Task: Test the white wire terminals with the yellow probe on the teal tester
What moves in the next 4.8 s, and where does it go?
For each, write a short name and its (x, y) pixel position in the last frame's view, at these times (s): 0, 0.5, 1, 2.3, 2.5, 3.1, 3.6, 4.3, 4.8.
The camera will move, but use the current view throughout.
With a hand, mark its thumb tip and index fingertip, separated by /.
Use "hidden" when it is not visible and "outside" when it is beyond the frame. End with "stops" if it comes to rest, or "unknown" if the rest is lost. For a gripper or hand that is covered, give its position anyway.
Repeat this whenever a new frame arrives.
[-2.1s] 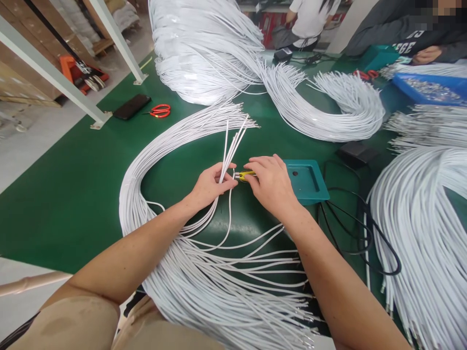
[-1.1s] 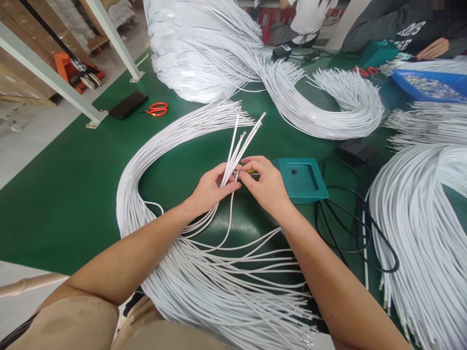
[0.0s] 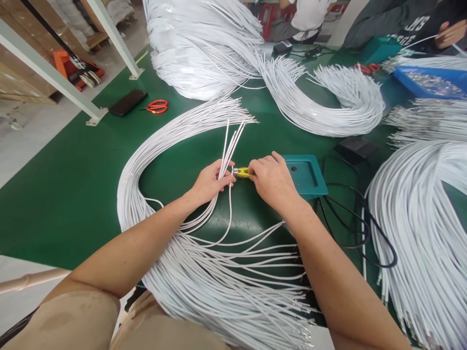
yellow probe clip: (242, 172) (243, 173) (241, 175) (255, 180) hidden hidden hidden hidden (243, 173)
handful of white wires: (219, 183) (220, 184) (216, 184) (230, 195) (219, 183) (214, 181) (215, 187) stops
left hand: (234, 178)/(233, 166) (234, 181)/(234, 169) (232, 177)/(232, 166) (246, 202)/(234, 194) (240, 179)/(228, 175) (235, 179)/(222, 173) (233, 182)/(225, 176) (232, 177)/(234, 164) (234, 176)/(234, 164)
right hand: (258, 172)/(251, 174) (256, 169)/(252, 171) (243, 181)/(241, 173) (262, 154)/(264, 163) (231, 171)/(233, 177) (233, 168)/(234, 174) (233, 160)/(236, 177) (234, 168)/(232, 176) (253, 173)/(251, 174)

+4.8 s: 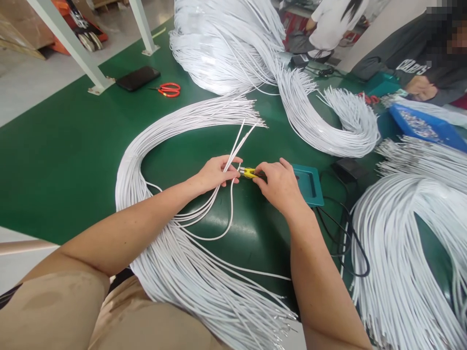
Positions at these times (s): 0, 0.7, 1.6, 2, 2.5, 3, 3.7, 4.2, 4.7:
handful of white wires: (222, 179) (225, 180) (227, 180) (224, 180) (224, 181) (222, 178) (232, 185) (222, 177) (225, 181)
left hand: (241, 175)/(242, 163) (244, 177)/(247, 163) (247, 178)/(250, 165) (241, 177)/(243, 165) (239, 178)/(241, 168) (240, 174)/(240, 162) (246, 189)/(249, 181) (241, 173)/(235, 167) (245, 180)/(234, 173)
right hand: (259, 175)/(257, 175) (252, 167)/(248, 167) (250, 169)/(247, 174) (258, 175)/(257, 176) (262, 173)/(257, 176) (256, 171)/(254, 169) (247, 166)/(250, 173) (240, 174)/(239, 179) (244, 167)/(246, 172)

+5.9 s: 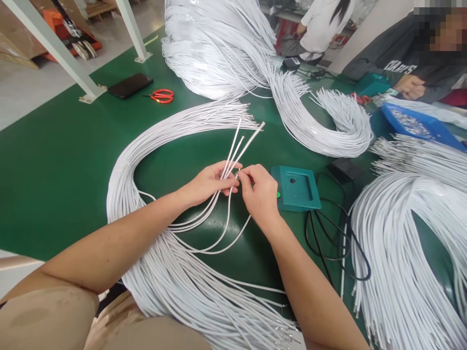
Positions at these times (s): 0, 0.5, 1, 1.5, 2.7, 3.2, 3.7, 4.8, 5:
left hand: (238, 181)/(241, 167) (234, 184)/(236, 170) (233, 184)/(235, 171) (234, 183)/(234, 170) (233, 170)/(223, 166) (236, 175)/(223, 168) (238, 179)/(225, 172) (239, 179)/(230, 173) (239, 179)/(243, 166)
right hand: (243, 172)/(239, 180) (253, 180)/(250, 178) (259, 177)/(253, 181) (269, 169)/(269, 158) (227, 187)/(229, 196) (238, 173)/(237, 176) (240, 171)/(237, 175) (245, 165)/(243, 178) (240, 170)/(239, 174)

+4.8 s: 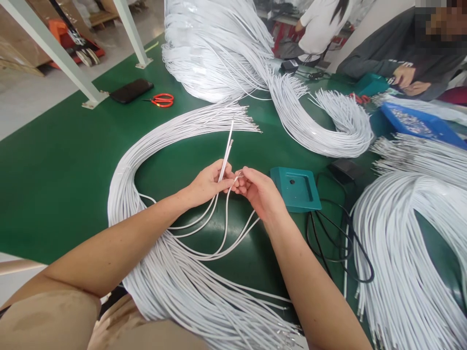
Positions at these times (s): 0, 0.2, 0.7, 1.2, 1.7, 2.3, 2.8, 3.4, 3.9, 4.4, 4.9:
left hand: (238, 180)/(228, 175) (238, 181)/(241, 168) (235, 181)/(236, 170) (235, 182)/(234, 171) (235, 185)/(236, 174) (232, 177)/(232, 166) (241, 193)/(239, 183) (241, 183)/(223, 177) (241, 184)/(227, 179) (238, 182)/(240, 169) (233, 184)/(235, 170)
right hand: (243, 167)/(242, 179) (238, 172)/(238, 176) (250, 178)/(248, 173) (255, 181)/(250, 180) (262, 172)/(264, 168) (213, 236)/(219, 236) (246, 168)/(247, 171) (241, 172)/(242, 182) (244, 166)/(244, 183) (243, 174)/(239, 182) (253, 180)/(252, 182)

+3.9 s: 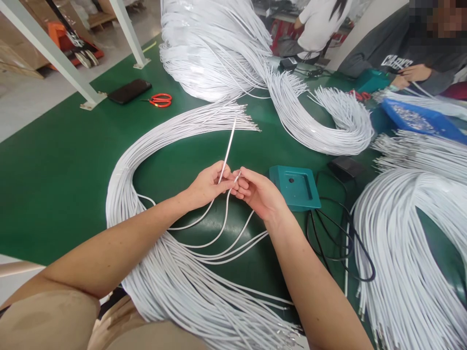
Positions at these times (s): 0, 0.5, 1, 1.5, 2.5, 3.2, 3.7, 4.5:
handful of white wires: (220, 186) (220, 186) (216, 186) (218, 187) (225, 191) (233, 198) (229, 195) (228, 194)
left hand: (238, 183)/(225, 178) (236, 181)/(238, 168) (232, 183)/(234, 169) (234, 186)/(235, 173) (236, 185)/(240, 188) (241, 193)/(242, 178) (239, 182)/(237, 186) (237, 180)/(233, 182)
right hand: (241, 165)/(242, 182) (241, 173)/(237, 181) (252, 179)/(250, 181) (253, 177)/(251, 179) (231, 186)/(236, 199) (241, 167)/(243, 173) (239, 170)/(238, 172) (238, 168)/(236, 170)

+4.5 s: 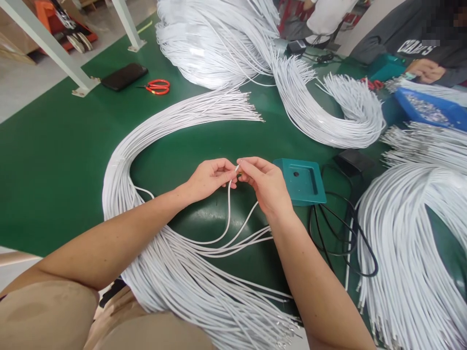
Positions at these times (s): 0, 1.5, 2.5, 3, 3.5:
handful of white wires: (230, 188) (229, 189) (224, 187) (231, 204) hidden
left hand: (239, 173)/(236, 175) (235, 177)/(235, 163) (233, 175)/(233, 159) (238, 193)/(238, 180) (106, 180)/(109, 159)
right hand: (241, 160)/(239, 163) (259, 172)/(252, 174) (262, 165)/(262, 155) (207, 261)/(206, 259) (192, 299)/(193, 289)

